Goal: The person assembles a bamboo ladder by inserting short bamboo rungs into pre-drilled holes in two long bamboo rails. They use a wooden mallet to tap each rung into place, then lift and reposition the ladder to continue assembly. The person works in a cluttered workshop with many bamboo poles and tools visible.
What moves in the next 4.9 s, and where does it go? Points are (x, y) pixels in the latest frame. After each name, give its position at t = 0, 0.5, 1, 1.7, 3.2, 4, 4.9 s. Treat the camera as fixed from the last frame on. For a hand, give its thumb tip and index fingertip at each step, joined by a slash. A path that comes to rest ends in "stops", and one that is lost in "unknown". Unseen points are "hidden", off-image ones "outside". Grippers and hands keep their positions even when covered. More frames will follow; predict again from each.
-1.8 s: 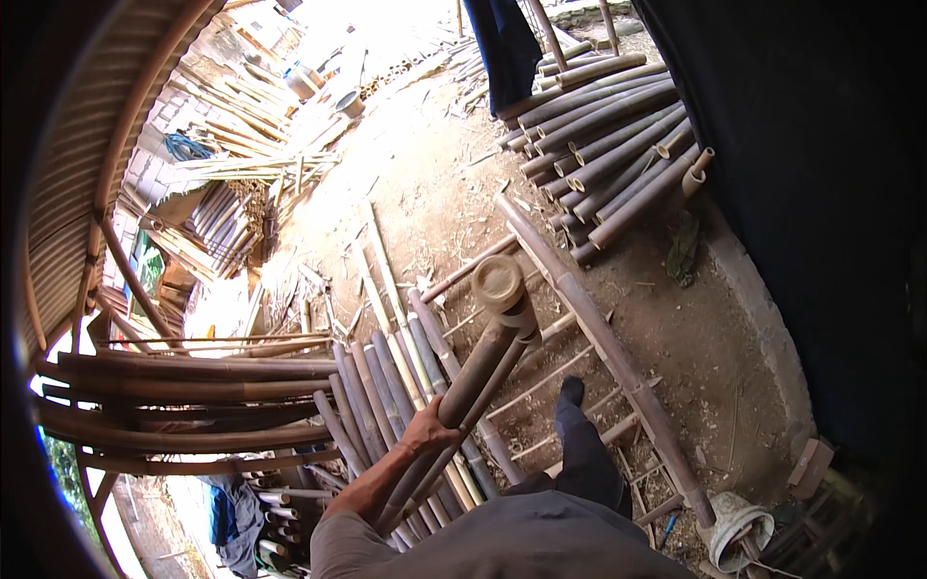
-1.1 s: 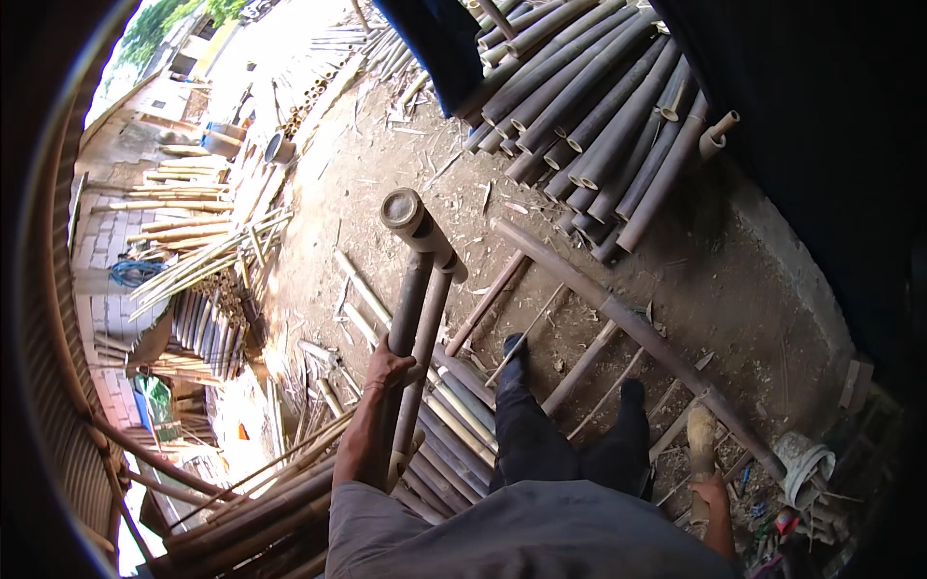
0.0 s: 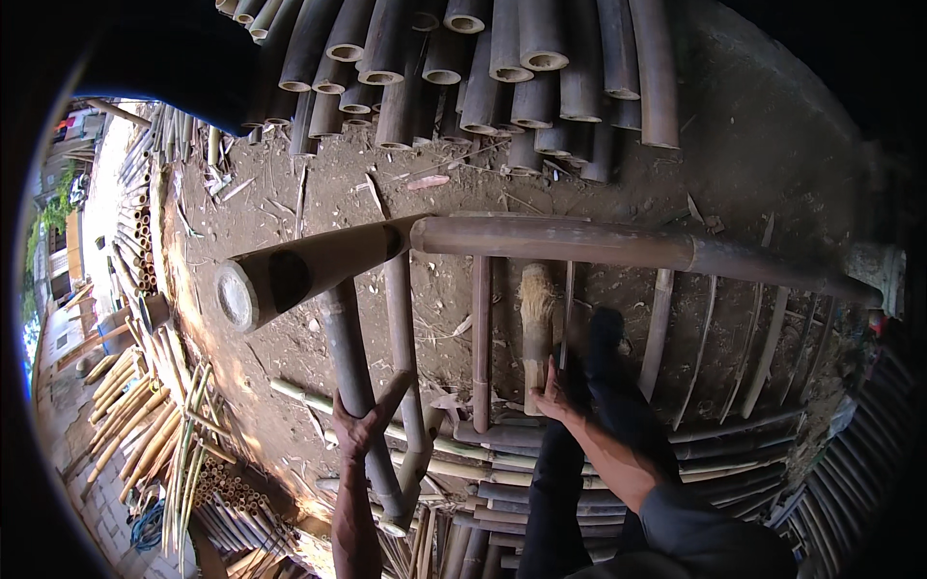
thick wooden mallet: (536, 336) (512, 334) (512, 334) (512, 334) (592, 446) (519, 214) (466, 138)
bamboo end frame with two posts and crossbars: (369, 379) (370, 380) (378, 383) (394, 386) (397, 421) (302, 417) (325, 407)
bamboo ladder frame with rungs: (659, 340) (654, 347) (670, 353) (671, 356) (647, 384) stops
left hand: (377, 411)/(349, 387) (385, 413)/(358, 394) (389, 405)/(365, 380) (407, 412)/(382, 381) (428, 394)/(384, 384) (315, 324)/(363, 283) (345, 336)/(394, 292)
right hand: (530, 384)/(559, 351) (565, 296)/(563, 298) (566, 319)/(565, 312) (569, 325)/(569, 316) (605, 449)/(601, 455) (600, 205)/(544, 182) (556, 123)/(498, 99)

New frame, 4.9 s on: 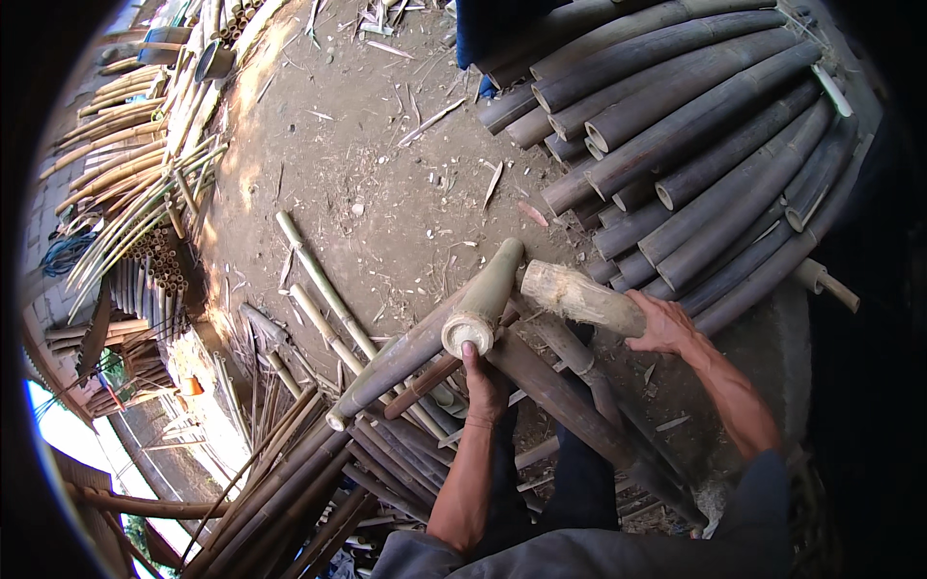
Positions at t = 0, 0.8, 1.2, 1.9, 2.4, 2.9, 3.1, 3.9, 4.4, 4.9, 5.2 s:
thick wooden mallet: (597, 305) (509, 265) (508, 259) (595, 352) (612, 304) (489, 264) (510, 284) (533, 237) (500, 213) (524, 234) (497, 248)
left hand: (462, 344)/(488, 321) (463, 346)/(483, 326) (467, 348)/(484, 327) (465, 349)/(486, 322) (475, 358)/(490, 332) (478, 364)/(489, 340) (483, 368)/(492, 341) (470, 338)/(451, 321) (478, 346)/(453, 329) (472, 353)/(455, 328) (492, 350)/(512, 341)
right hand: (631, 342)/(627, 292) (508, 255)/(480, 238) (521, 267)/(491, 244) (599, 375)/(591, 343) (641, 338)/(635, 284) (506, 275)/(448, 244) (515, 293)/(475, 252) (524, 228)/(500, 217) (514, 218)/(494, 198) (564, 257)/(534, 198) (548, 278)/(505, 238)

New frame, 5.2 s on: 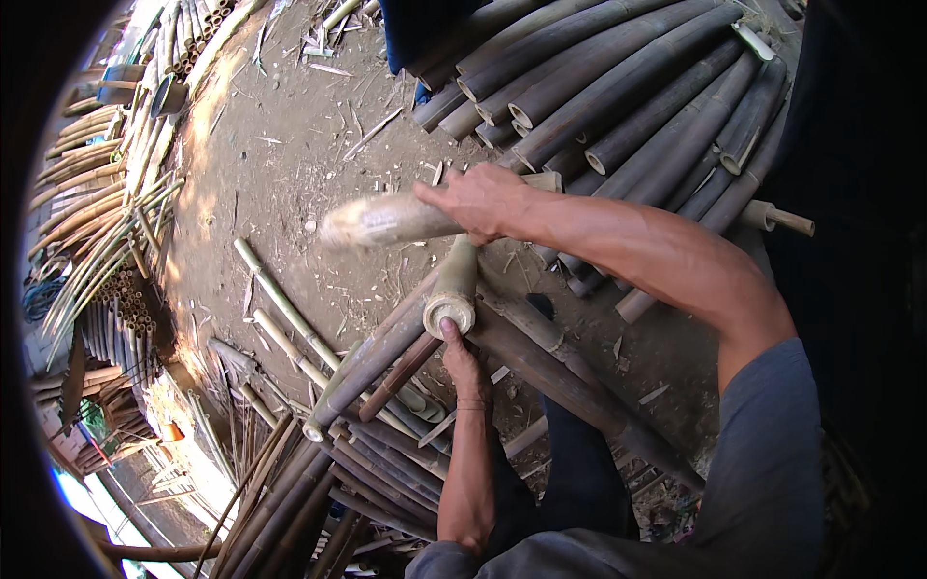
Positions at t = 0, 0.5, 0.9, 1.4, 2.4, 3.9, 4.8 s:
thick wooden mallet: (432, 213) (446, 241) (447, 235) (436, 181) (559, 291) (374, 444) (409, 406)
bamboo ladder frame with rungs: (539, 431) (539, 431) (539, 431) (539, 431) (539, 431) (542, 450) (530, 435)
left hand: (445, 323)/(467, 318) (451, 338)/(463, 326) (452, 350)/(448, 335) (449, 334)/(418, 319) (486, 449)/(481, 443) (432, 438)/(456, 422) (427, 426)/(434, 409)
right hand: (485, 239)/(441, 208) (463, 241)/(412, 234) (486, 243)/(434, 212) (471, 206)/(442, 175) (583, 353)/(584, 300) (383, 458)/(359, 431) (408, 421)/(423, 396)

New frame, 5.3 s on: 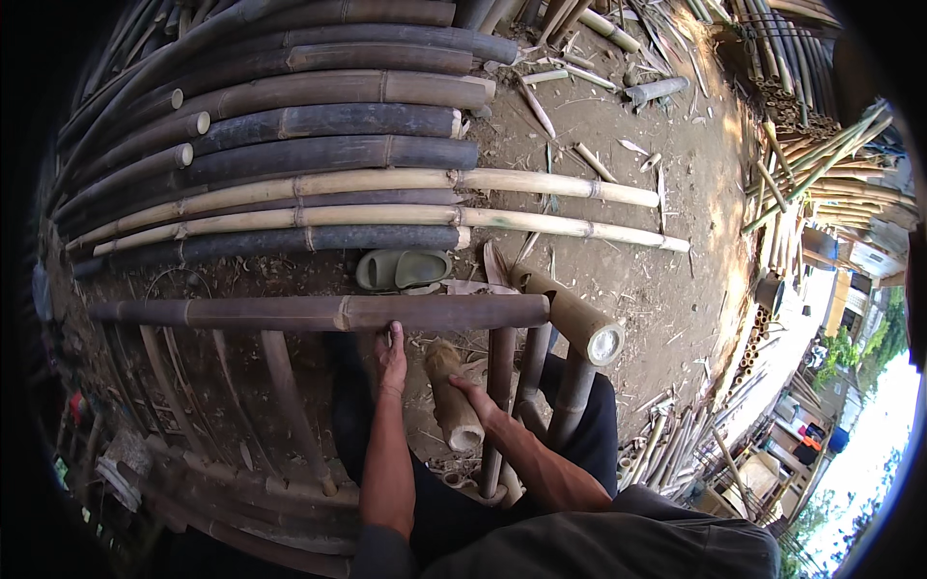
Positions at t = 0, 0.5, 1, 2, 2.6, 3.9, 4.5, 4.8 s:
thick wooden mallet: (453, 395) (448, 378) (450, 383) (574, 300) (549, 259) hidden hidden hidden
bamboo ladder frame with rungs: (287, 405) (288, 403) (288, 393) (285, 412) (282, 411) (245, 407) stops
long dark bamboo pole: (282, 240) (282, 240) (282, 240) (282, 240) (282, 240) (143, 327) hidden hidden
left hand: (396, 323)/(393, 323) (394, 318)/(387, 317) (399, 317)/(393, 316) (395, 330)/(388, 330) (407, 318)/(389, 326) (318, 370)/(296, 372) (273, 392)/(163, 358) unknown
right hand: (451, 369)/(436, 387) (449, 352)/(431, 369) (451, 366)/(439, 378) (585, 321)/(597, 300) (570, 277)/(565, 256) (518, 352)/(510, 311) unknown

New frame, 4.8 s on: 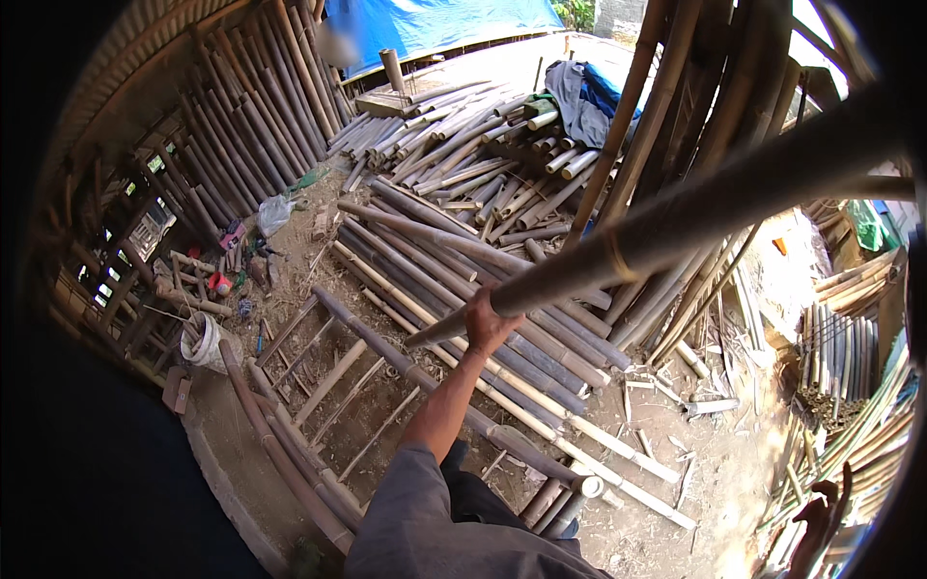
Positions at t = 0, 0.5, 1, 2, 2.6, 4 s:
bamboo end frame with two posts and crossbars: (559, 512) (559, 512) (559, 512) (559, 512) (559, 512) (550, 539)
long dark bamboo pole: (558, 278) (387, 232) (441, 325) (486, 426) (459, 372) (467, 429)
left hand: (522, 312)/(503, 288) (395, 184)/(408, 186) (407, 285)/(432, 290) (480, 412)/(501, 417) (480, 393)/(479, 368) (516, 468)/(527, 455)
right hand: (833, 508)/(845, 468) (672, 515)/(713, 476) (707, 522)/(731, 488) outside (542, 460)/(553, 438) (571, 554)/(550, 550)

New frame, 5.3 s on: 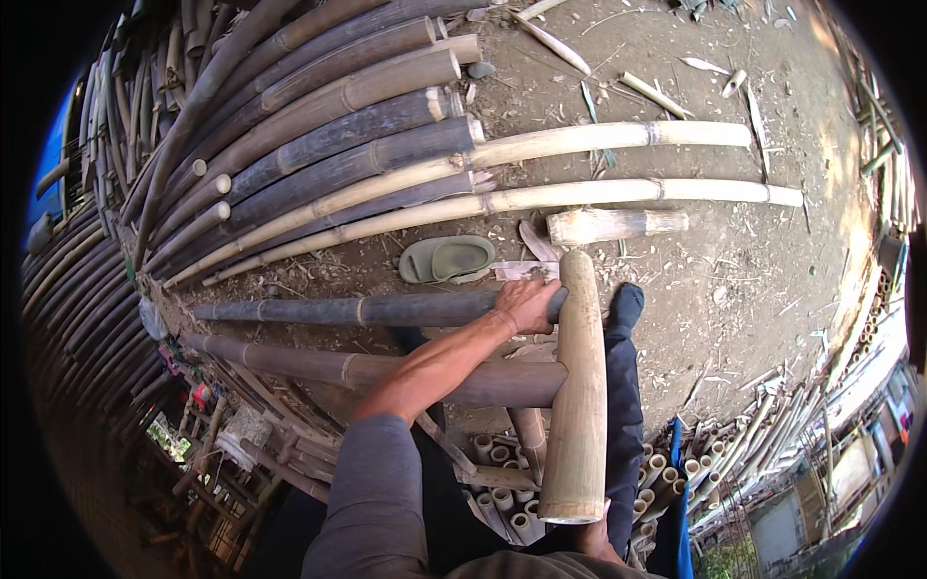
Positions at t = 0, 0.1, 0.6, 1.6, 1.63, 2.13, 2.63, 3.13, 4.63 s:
thick wooden mallet: (616, 224) (616, 224) (616, 224) (614, 304) (615, 303) (638, 303) (694, 358) (615, 374) (633, 301)
bamboo end frame with two posts and crossbars: (565, 485) (562, 489) (563, 469) (564, 460) stops
left hand: (547, 329)/(552, 288) (548, 330)/(552, 289) (527, 420)/(541, 365) (531, 406)/(547, 354) (530, 405)/(548, 355) (529, 391)/(541, 346) (528, 383)/(536, 343) (529, 382)/(536, 344) (521, 389)/(527, 349)
right hand: (612, 498)/(578, 473) (607, 501)/(573, 474) (610, 476)/(596, 444) (622, 327)/(644, 299) (607, 334)/(629, 299) (627, 323)/(647, 298) (672, 382)/(694, 357) (619, 402)/(660, 360) (623, 311)/(644, 297)

